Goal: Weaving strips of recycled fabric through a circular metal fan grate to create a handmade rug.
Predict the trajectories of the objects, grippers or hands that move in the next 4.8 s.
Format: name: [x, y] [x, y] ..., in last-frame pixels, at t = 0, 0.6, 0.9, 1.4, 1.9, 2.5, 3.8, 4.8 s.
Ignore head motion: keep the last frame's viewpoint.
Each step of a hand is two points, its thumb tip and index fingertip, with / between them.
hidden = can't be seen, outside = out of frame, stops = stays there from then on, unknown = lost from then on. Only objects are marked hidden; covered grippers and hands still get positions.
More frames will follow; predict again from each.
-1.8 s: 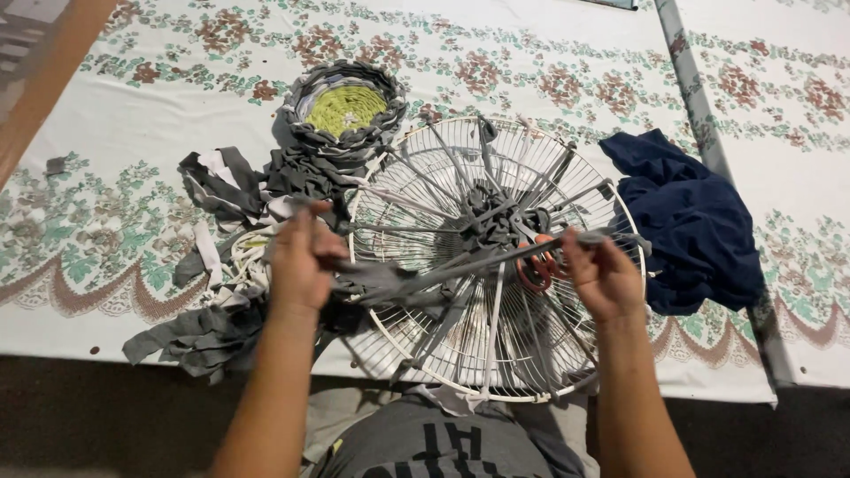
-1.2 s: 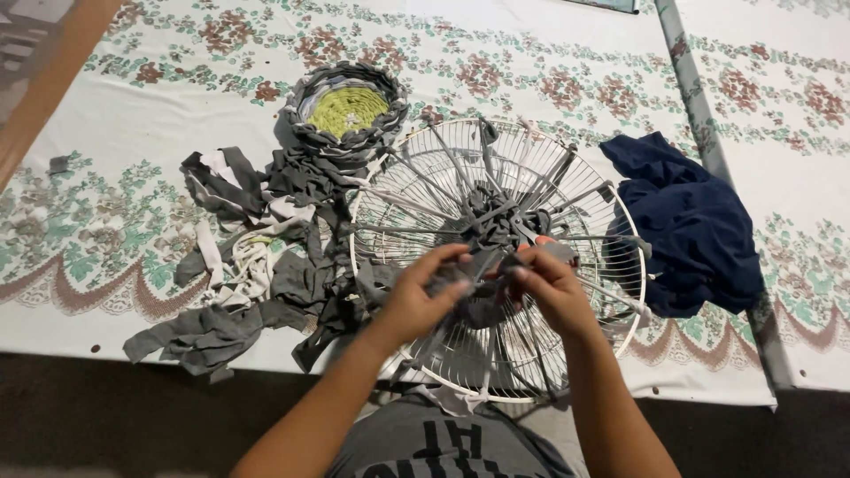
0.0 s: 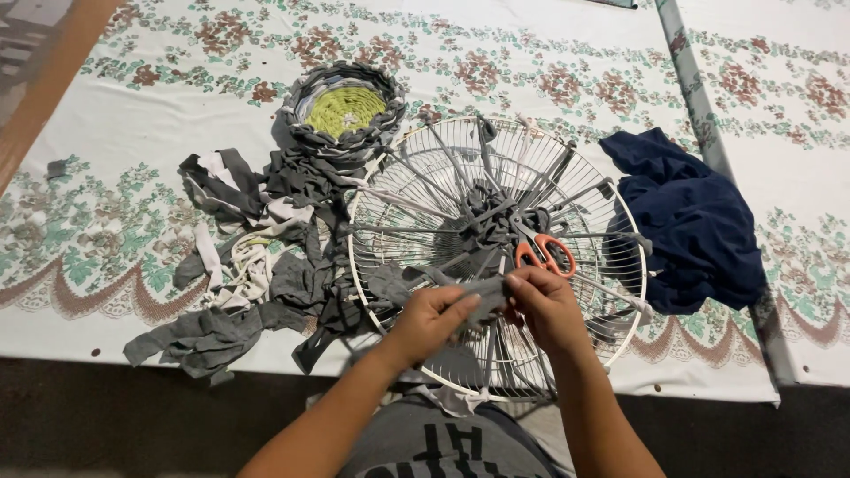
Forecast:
grey fabric strip: [483, 295] [476, 301] [475, 301] [451, 299] [449, 301] [493, 295] [491, 307] [495, 297]
left hand: [482, 301]/[473, 325] [477, 303]/[474, 288] [474, 301]/[475, 289] [365, 257]/[366, 249] [322, 244]/[317, 240] [470, 308]/[472, 267] [482, 272]/[487, 261] [482, 301]/[483, 285]
right hand: [512, 278]/[505, 283] [480, 307]/[481, 295] [474, 309]/[478, 302] [486, 290]/[486, 285] [486, 296]/[484, 289] [490, 283]/[485, 273] [492, 301]/[500, 284] [512, 299]/[505, 295]

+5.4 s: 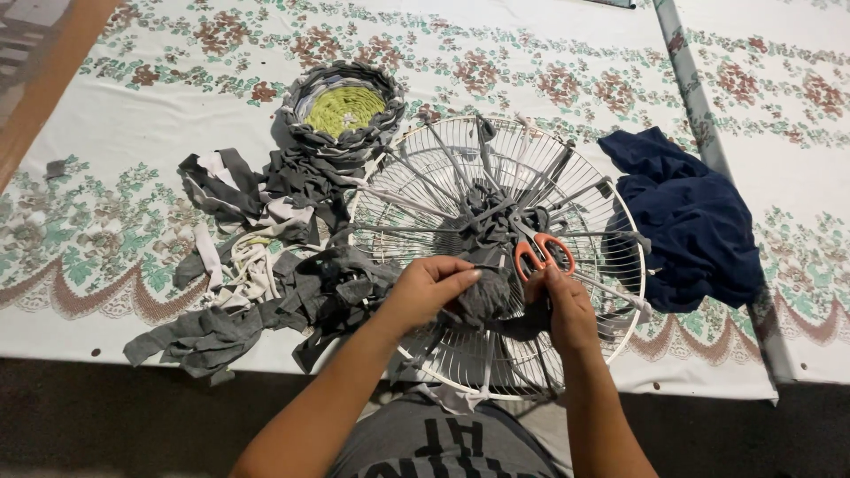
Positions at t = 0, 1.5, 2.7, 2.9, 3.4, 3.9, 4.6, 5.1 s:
orange-handled scissors: [534, 244] [535, 243] [561, 239] [551, 242] [549, 241] [556, 236] [545, 251] [536, 254]
grey fabric strip: [483, 295] [489, 293] [506, 294] [503, 292] [500, 296] [491, 301] [485, 297] [485, 297]
left hand: [474, 278]/[477, 273] [463, 289]/[489, 255] [493, 308]/[492, 296] [500, 311]/[489, 268] [487, 302]/[496, 282] [477, 295]/[481, 265] [474, 287]/[475, 272] [477, 285]/[481, 272]
right hand: [551, 268]/[528, 296] [512, 284]/[511, 251] [520, 271]/[535, 234] [509, 277]/[524, 240] [514, 273]/[524, 239] [532, 266]/[533, 233] [497, 283]/[522, 244] [493, 282]/[517, 246]

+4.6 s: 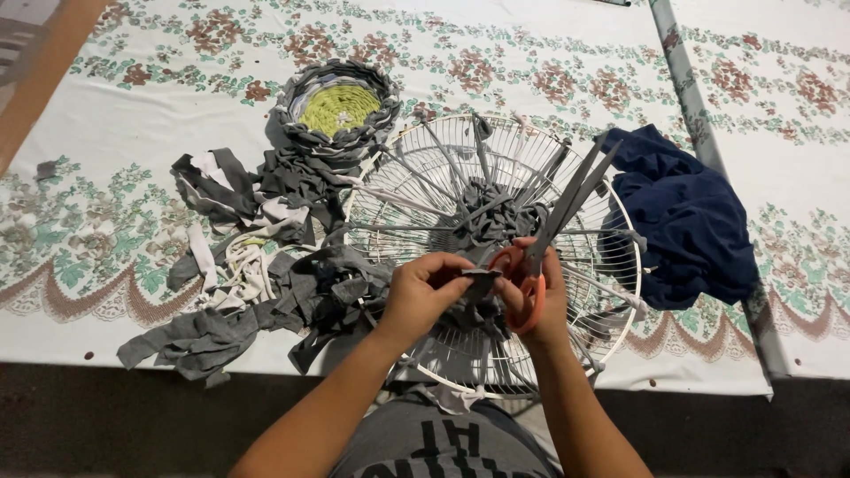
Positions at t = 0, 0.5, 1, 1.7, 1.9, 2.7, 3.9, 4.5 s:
orange-handled scissors: [541, 248] [532, 251] [535, 252] [524, 245] [540, 242] [561, 239] [537, 242] [526, 251]
left hand: [470, 286]/[471, 270] [473, 283]/[477, 270] [471, 280]/[472, 267] [479, 288]/[477, 275] [487, 303]/[475, 282] [485, 304]/[477, 301] [484, 293]/[484, 277] [470, 280]/[471, 260]
right hand: [493, 281]/[518, 242] [489, 280]/[513, 244] [492, 284]/[514, 246] [487, 281]/[510, 240] [497, 273]/[521, 236] [515, 266]/[540, 233] [494, 276]/[518, 237] [497, 289]/[502, 246]

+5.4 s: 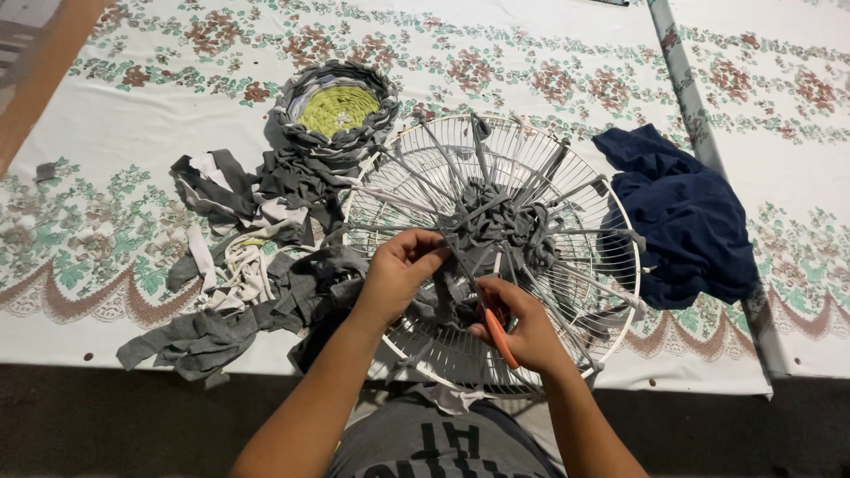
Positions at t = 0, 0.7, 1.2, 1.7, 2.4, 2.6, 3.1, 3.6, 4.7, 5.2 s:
orange-handled scissors: [481, 297] [480, 298] [479, 296] [478, 295] [478, 293] [540, 277] [531, 230] stops
grey fabric strip: [454, 287] [454, 287] [454, 287] [454, 287] [454, 291] [432, 291] [433, 291] [517, 254] [460, 283] [486, 305]
left hand: [445, 258]/[444, 243] [441, 257]/[443, 243] [443, 259]/[443, 249] [441, 263]/[441, 251] [437, 267]/[438, 252] [374, 229]/[369, 215] [327, 214]/[315, 189] [274, 219]/[291, 213] [447, 297]/[426, 304] [464, 310]/[454, 321]
right hand: [466, 334]/[476, 289] [463, 333]/[472, 291] [463, 333]/[474, 291] [462, 334]/[475, 293] [466, 337]/[475, 289] [528, 281]/[531, 242] [510, 277]/[519, 253] [623, 229]/[614, 233] [475, 321]/[466, 281] [513, 272]/[502, 265]

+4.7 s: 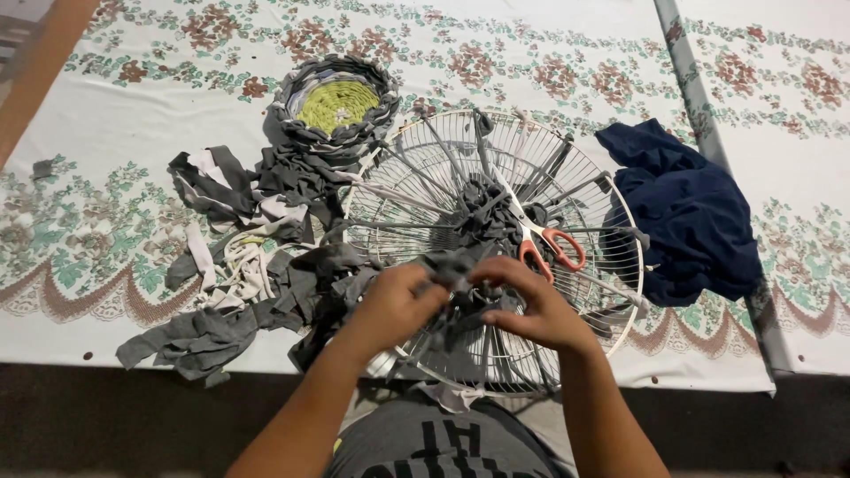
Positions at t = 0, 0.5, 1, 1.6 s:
grey fabric strip: [462, 281] [487, 304] [483, 293] [489, 296]
left hand: [449, 295]/[428, 302] [466, 309]/[455, 320] [464, 325]/[454, 301] [485, 292]/[487, 283]
right hand: [477, 319]/[468, 279] [515, 270]/[505, 262] [528, 265]/[535, 264] [500, 293]/[506, 282]

